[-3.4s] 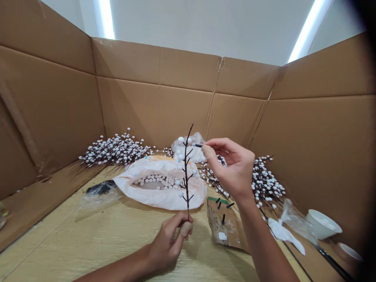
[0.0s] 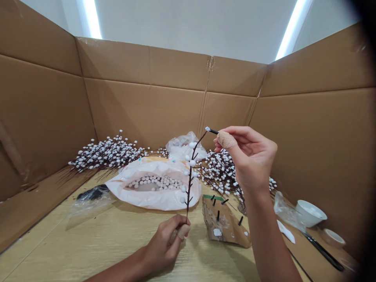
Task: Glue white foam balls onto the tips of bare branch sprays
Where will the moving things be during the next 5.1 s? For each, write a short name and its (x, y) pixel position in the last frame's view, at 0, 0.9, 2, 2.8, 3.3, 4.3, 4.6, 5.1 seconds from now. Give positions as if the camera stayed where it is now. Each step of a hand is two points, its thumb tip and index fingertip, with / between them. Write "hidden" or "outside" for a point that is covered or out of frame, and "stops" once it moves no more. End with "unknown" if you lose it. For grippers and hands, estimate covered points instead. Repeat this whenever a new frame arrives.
brown branch spray with white balls: (190, 174) (202, 175) (203, 175) (194, 173) (193, 173) (188, 173) (187, 168) (188, 165)
short black glue applicator stick: (213, 132) (220, 129) (220, 132) (221, 131) (223, 132) (230, 131) (249, 154) (255, 223)
left hand: (185, 230)/(189, 231) (187, 231)/(190, 233) (187, 231)/(190, 233) (186, 230)/(189, 231) (186, 230)/(190, 231) (185, 230)/(190, 230) (185, 226)/(190, 224) (187, 223)/(192, 222)
right hand: (221, 135)/(222, 134) (227, 133)/(230, 129) (228, 133)/(230, 130) (230, 135)/(230, 131) (229, 136)/(232, 132) (239, 135)/(241, 129) (254, 162)/(254, 157) (263, 226)/(258, 226)

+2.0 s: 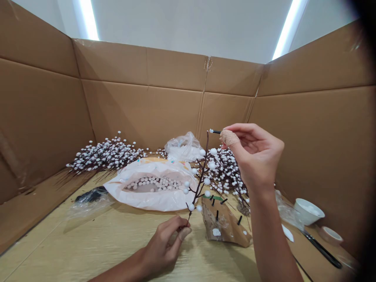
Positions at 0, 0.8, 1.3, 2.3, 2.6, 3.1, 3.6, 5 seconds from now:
brown branch spray with white balls: (201, 175) (193, 173) (191, 174) (187, 174) (185, 169) (186, 165) (190, 168) (178, 137)
short black glue applicator stick: (216, 132) (217, 131) (220, 132) (226, 131) (245, 154) (253, 222) (251, 229) hidden
left hand: (186, 232)/(189, 234) (184, 231)/(188, 232) (185, 231)/(188, 231) (184, 230)/(188, 230) (184, 226)/(188, 225) (186, 224)/(190, 223) (186, 227)/(190, 226) (177, 210)/(177, 208)
right hand: (225, 133)/(226, 131) (226, 136)/(226, 131) (226, 136)/(228, 132) (235, 135)/(237, 129) (251, 162)/(251, 157) (261, 226)/(257, 225) (260, 230)/(254, 227) (178, 178)/(178, 185)

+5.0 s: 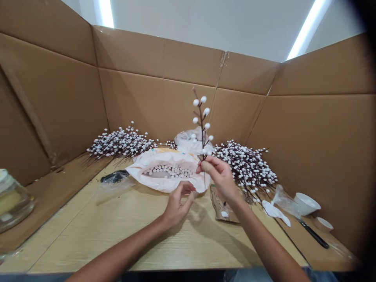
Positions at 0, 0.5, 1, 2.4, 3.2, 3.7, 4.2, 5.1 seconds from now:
brown branch spray with white balls: (202, 128) (230, 85) (256, 80) (255, 82) (254, 65) (243, 71) (233, 80) (221, 85)
white foam ball: hidden hidden hidden hidden (218, 133) (213, 126) stops
left hand: (194, 191)/(194, 190) (168, 172)/(166, 174) (174, 171)/(172, 167) (176, 175)/(176, 170) (223, 136)/(217, 135) (215, 125)/(213, 123) (213, 126)/(214, 123) (209, 127)/(214, 122)
right hand: (201, 163)/(200, 169) (222, 128)/(219, 131) (240, 123)/(238, 124) (243, 122)/(244, 128) (247, 124)/(248, 133) (242, 127)/(245, 136) (234, 127)/(238, 135) (229, 132)/(232, 141)

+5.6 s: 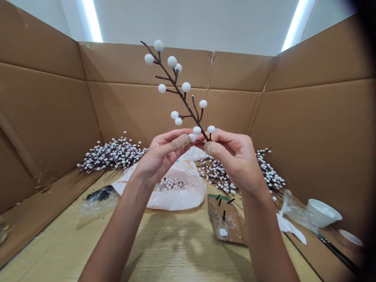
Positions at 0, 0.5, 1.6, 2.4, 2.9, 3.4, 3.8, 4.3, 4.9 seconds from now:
brown branch spray with white balls: (179, 92) (179, 95) (175, 99) (175, 104) (174, 105) (175, 102) (174, 99) (158, 96) (153, 109)
white foam ball: (192, 138) (194, 139) (196, 143) (198, 143) (197, 144) (198, 145) (195, 143) (173, 139) (155, 147)
left hand: (189, 139)/(193, 132) (190, 141)/(192, 133) (199, 145)/(196, 138) (199, 145)/(198, 140) (199, 146)/(197, 141) (199, 147)/(198, 140) (196, 144)/(197, 138) (170, 130)/(179, 128) (164, 128)/(158, 120)
right hand: (205, 144)/(209, 155) (205, 147)/(211, 157) (204, 146)/(215, 157) (205, 146)/(219, 158) (203, 147)/(209, 157) (203, 146)/(213, 158) (204, 147)/(210, 158) (185, 147)/(180, 151) (166, 158)/(161, 160)

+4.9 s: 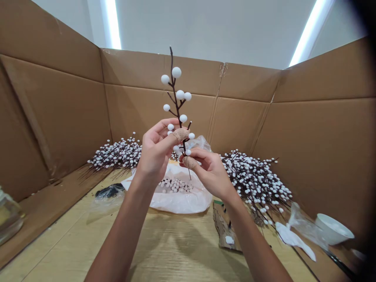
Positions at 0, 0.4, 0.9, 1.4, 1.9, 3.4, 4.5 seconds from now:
brown branch spray with white balls: (178, 114) (185, 118) (170, 117) (166, 115) (162, 114) (211, 135) (209, 137)
white foam ball: (176, 148) (173, 150) (168, 152) hidden hidden hidden hidden
white foam ball: hidden hidden hidden hidden hidden (226, 140) (218, 144)
left hand: (188, 131)/(183, 124) (195, 138)/(185, 128) (183, 133)/(173, 126) (175, 136)/(164, 120) (171, 137)/(160, 119) (216, 158)/(206, 136) (218, 155)/(200, 135)
right hand: (184, 159)/(179, 161) (179, 164)/(178, 167) (183, 163)/(179, 171) (164, 194)/(167, 189) (163, 194)/(164, 192) (233, 141)/(231, 138) (222, 141)/(218, 140)

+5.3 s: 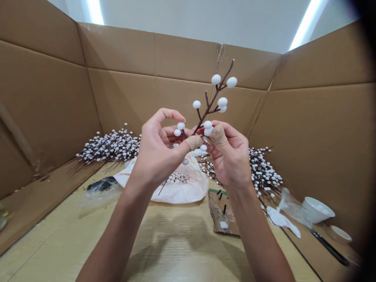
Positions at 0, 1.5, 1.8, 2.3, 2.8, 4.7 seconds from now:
brown branch spray with white balls: (200, 124) (171, 126) (164, 124) (153, 129) (156, 132) (150, 148)
white foam ball: (208, 132) (180, 107) (170, 113) (163, 128) (168, 133) (164, 154)
left hand: (211, 141)/(185, 124) (174, 116)/(167, 111) (142, 101)/(151, 100) (158, 113)/(145, 104) (164, 115)/(151, 103) (166, 123)/(151, 102)
right hand: (212, 128)/(209, 127) (162, 181)/(170, 186) (161, 185)/(170, 189) (172, 181)/(174, 187) (171, 183)/(171, 189) (145, 182)/(146, 182)

